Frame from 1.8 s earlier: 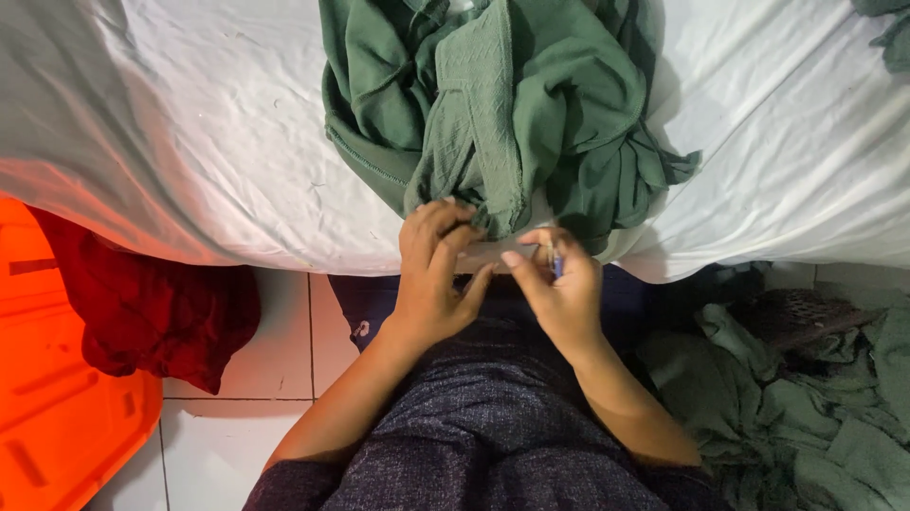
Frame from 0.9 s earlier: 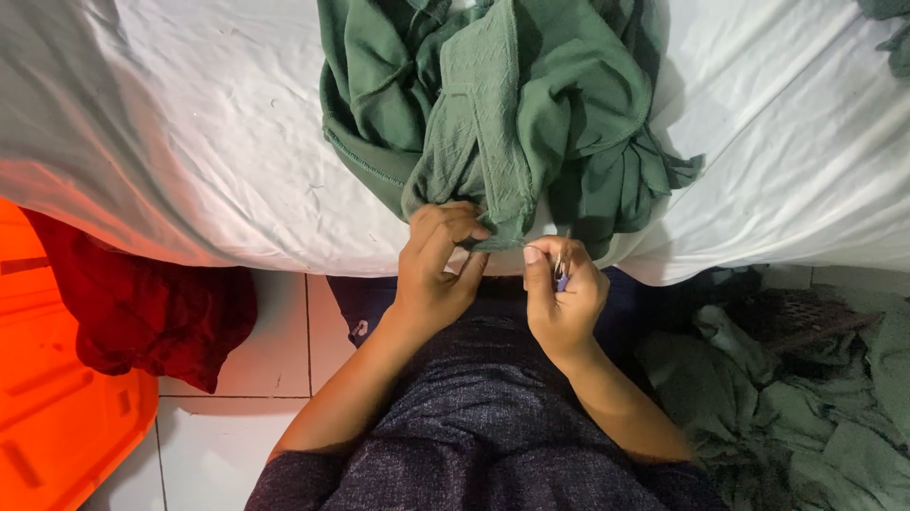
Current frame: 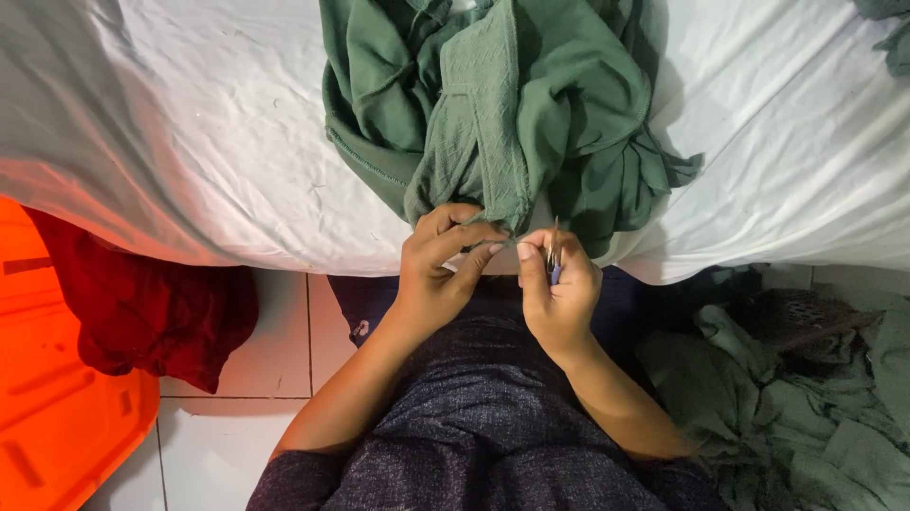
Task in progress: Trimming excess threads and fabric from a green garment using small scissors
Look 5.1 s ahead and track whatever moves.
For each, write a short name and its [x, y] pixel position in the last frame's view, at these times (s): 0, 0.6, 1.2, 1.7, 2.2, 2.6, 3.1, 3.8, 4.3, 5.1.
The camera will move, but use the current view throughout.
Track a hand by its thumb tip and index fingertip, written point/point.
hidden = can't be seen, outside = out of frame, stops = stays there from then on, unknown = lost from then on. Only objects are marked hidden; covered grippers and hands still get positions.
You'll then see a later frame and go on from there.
green garment: [498, 114] [499, 117] [493, 115] [491, 114] [489, 119] [489, 118] [492, 111] [489, 82] [489, 83] [492, 91]
small thread snips with blue handle: [555, 257] [573, 246] [552, 234] [589, 220] [532, 251] [554, 220] [555, 195] [509, 211] [549, 232] [557, 227]
left hand: [497, 237]/[501, 228] [486, 229]/[490, 233] [461, 231]/[479, 208] [433, 224]/[426, 226] [448, 207]/[452, 221] [444, 227]/[451, 186] [486, 208]/[493, 209] [491, 162]/[491, 195] [483, 172]/[474, 206] [480, 175]/[487, 203]
right hand: [530, 242]/[524, 247] [547, 240]/[531, 246] [504, 242]/[533, 226] [541, 244]/[557, 235] [479, 244]/[509, 235] [524, 210]/[523, 217] [530, 195]/[523, 202] [513, 186]/[502, 189] [514, 219]/[518, 224] [528, 199]/[528, 199]

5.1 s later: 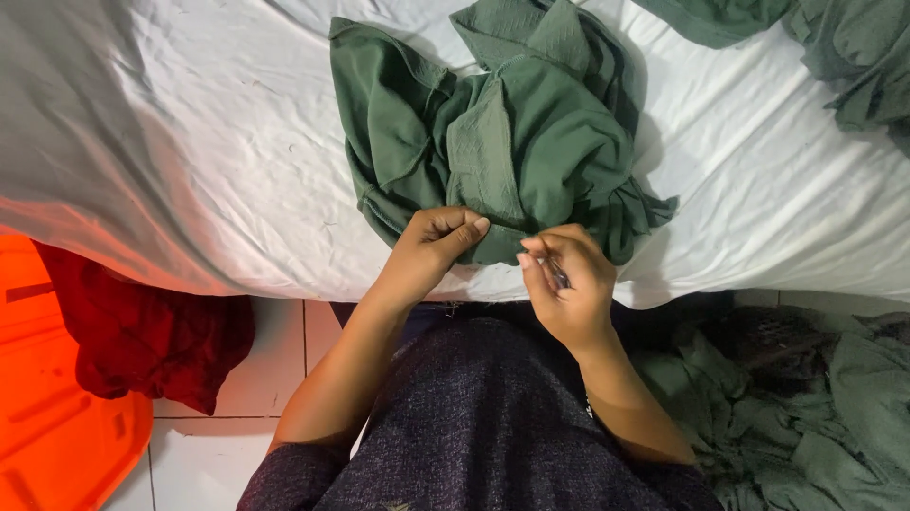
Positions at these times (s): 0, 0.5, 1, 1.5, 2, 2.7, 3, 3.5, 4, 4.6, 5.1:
small thread snips with blue handle: [555, 271] [557, 268] [554, 267] [533, 262] [553, 296] [545, 247] [541, 255] [508, 245] [545, 271] [555, 252] [535, 255]
left hand: [484, 220]/[490, 245] [485, 222]/[492, 244] [475, 214]/[479, 245] [479, 214]/[480, 246] [471, 205]/[474, 240] [508, 245]/[487, 241] [491, 233]/[473, 221] [489, 237]/[478, 215] [490, 232]/[475, 211] [497, 238]/[480, 215] [497, 235]/[481, 212]
right hand: [529, 246]/[528, 246] [535, 249]/[532, 276] [532, 244]/[531, 252] [517, 236]/[520, 239] [515, 286]/[536, 310] [528, 230]/[523, 238] [523, 235]/[528, 242] [521, 227]/[517, 231] [537, 246]/[532, 252] [531, 240]/[538, 250] [523, 238]/[522, 249]

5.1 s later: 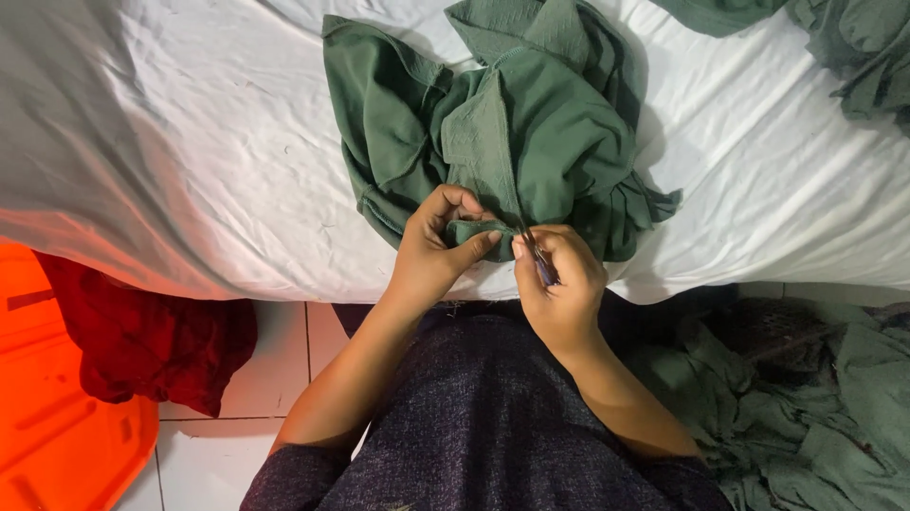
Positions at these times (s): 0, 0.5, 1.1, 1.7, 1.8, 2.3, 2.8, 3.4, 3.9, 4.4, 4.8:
small thread snips with blue handle: [536, 253] [522, 242] [524, 262] [526, 261] [554, 262] [525, 264] [504, 247] [551, 288] [506, 249] [549, 289] [519, 246]
left hand: [497, 233]/[480, 210] [494, 235]/[475, 214] [490, 231]/[477, 209] [487, 231]/[473, 206] [488, 229]/[473, 204] [491, 232]/[484, 218] [479, 224]/[489, 227] [476, 218]/[484, 221] [478, 220]/[486, 223] [478, 219]/[486, 222] [484, 224]/[494, 224]
right hand: [524, 236]/[523, 247] [520, 225]/[521, 233] [516, 234]/[512, 235] [517, 243]/[517, 239] [545, 245]/[545, 255] [502, 246]/[505, 236] [509, 227]/[497, 225] [517, 269]/[532, 290] [514, 231]/[510, 228] [516, 279]/[530, 295] [515, 220]/[511, 229]

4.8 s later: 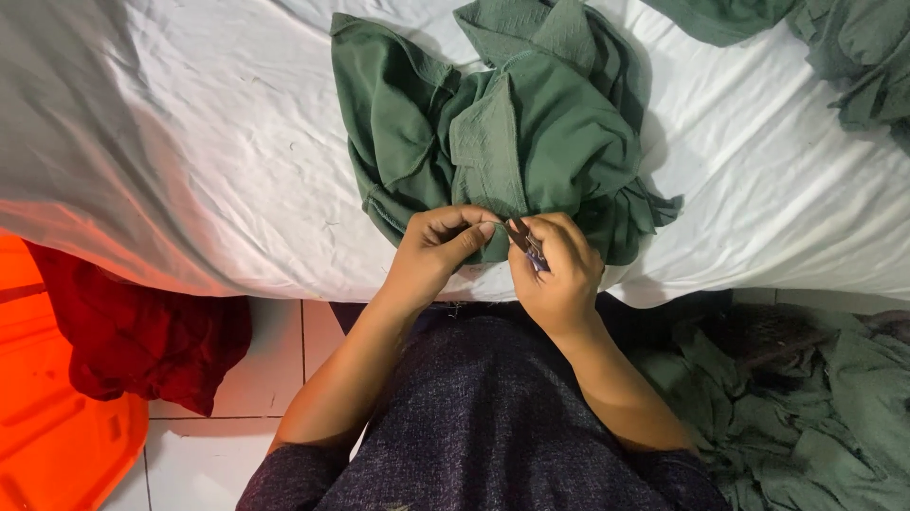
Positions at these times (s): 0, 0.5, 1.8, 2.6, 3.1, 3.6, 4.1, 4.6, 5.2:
small thread snips with blue handle: [528, 247] [541, 250] [567, 234] [566, 226] [517, 271] [578, 302] [514, 269] [574, 272] [526, 262]
left hand: [493, 224]/[503, 225] [496, 226]/[506, 229] [485, 240]/[488, 221] [483, 253]/[495, 251] [493, 244]/[502, 249] [490, 239]/[502, 246] [492, 244]/[499, 251] [495, 243]/[503, 250] [500, 249]/[507, 255]
right hand: [524, 221]/[520, 229] [535, 228]/[534, 233] [541, 231]/[538, 233] [543, 234]/[538, 237] [526, 251]/[513, 251] [543, 297]/[552, 322] [517, 249]/[513, 247] [555, 249]/[554, 265] [530, 246]/[528, 247]

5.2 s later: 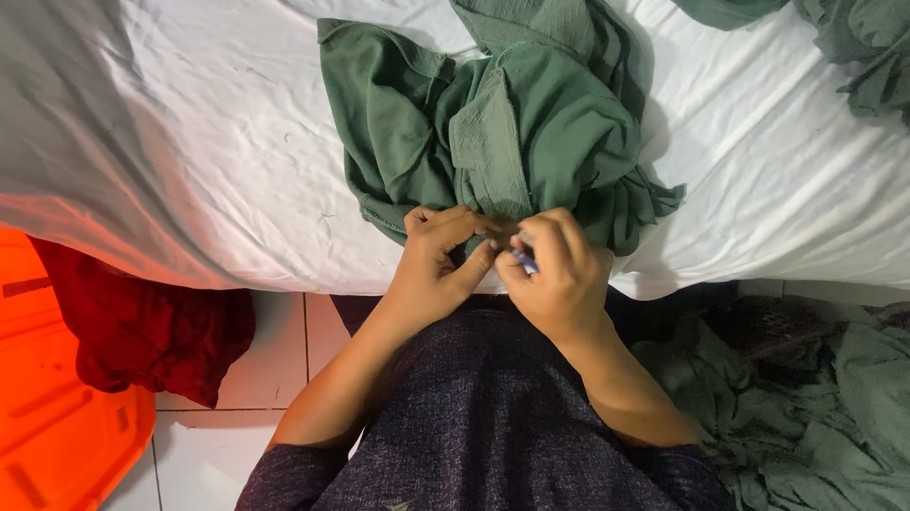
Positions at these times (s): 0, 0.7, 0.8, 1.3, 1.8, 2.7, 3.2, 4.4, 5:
green garment: [496, 143] [498, 144] [497, 143] [498, 142] [497, 143] [493, 150] [491, 153] [482, 161] [483, 162]
small thread snips with blue handle: [520, 253] [524, 250] [522, 249] [583, 256] [645, 231] [532, 264] [489, 260] [472, 301] [463, 290]
left hand: [493, 240]/[501, 245] [496, 232]/[504, 228] [495, 237]/[505, 233] [498, 238]/[505, 234] [497, 233]/[513, 246] [397, 197]/[398, 192] [411, 252]/[404, 244] [431, 268]/[431, 266] [427, 274]/[429, 276]
right hand: [524, 236]/[523, 237] [523, 233]/[514, 239] [522, 232]/[516, 238] [559, 244]/[565, 254] [607, 244]/[613, 249] [500, 271]/[511, 258] [435, 259]/[463, 230] [479, 294]/[455, 304] [465, 274]/[447, 284]

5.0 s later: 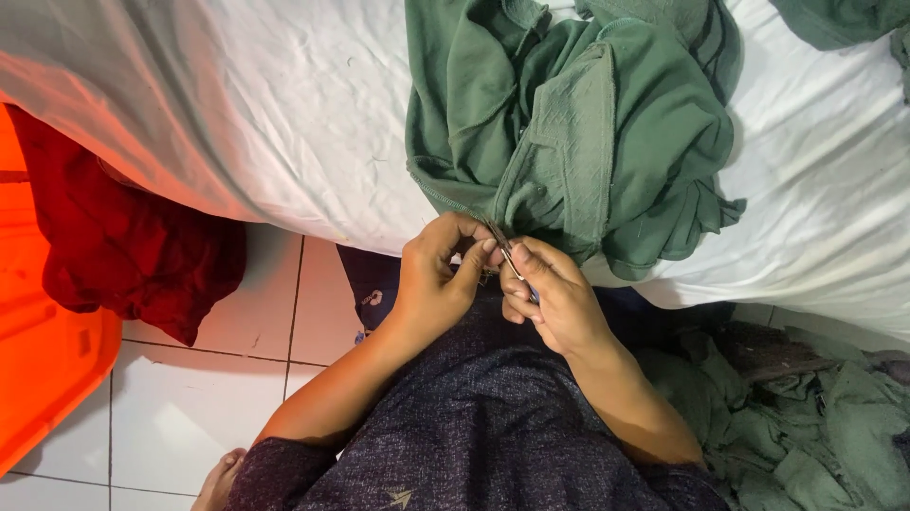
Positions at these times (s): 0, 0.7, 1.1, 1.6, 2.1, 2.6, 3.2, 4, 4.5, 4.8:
green garment: [572, 131] [573, 129] [579, 130] [579, 135] [577, 140] [574, 141] [585, 146] stops
small thread snips with blue handle: [513, 264] [523, 256] [549, 292] [566, 264] [646, 264] [611, 266] [628, 261] [635, 253] [628, 282] [605, 276]
left hand: [490, 240]/[492, 243] [486, 237]/[489, 245] [466, 235]/[464, 242] [395, 258]/[395, 269] [428, 269]/[425, 271] [505, 266]/[519, 255] [587, 277]/[582, 267] [579, 261]/[579, 270] [567, 254]/[571, 266] [571, 259]/[582, 263]
right hand: [521, 248]/[496, 255] [534, 244]/[500, 252] [550, 289]/[524, 296] [538, 259]/[544, 259] [619, 256]/[626, 258] [577, 264]/[601, 262] [581, 265]/[604, 261] [584, 258]/[605, 257] [613, 297]/[599, 285] [568, 282]/[585, 271]

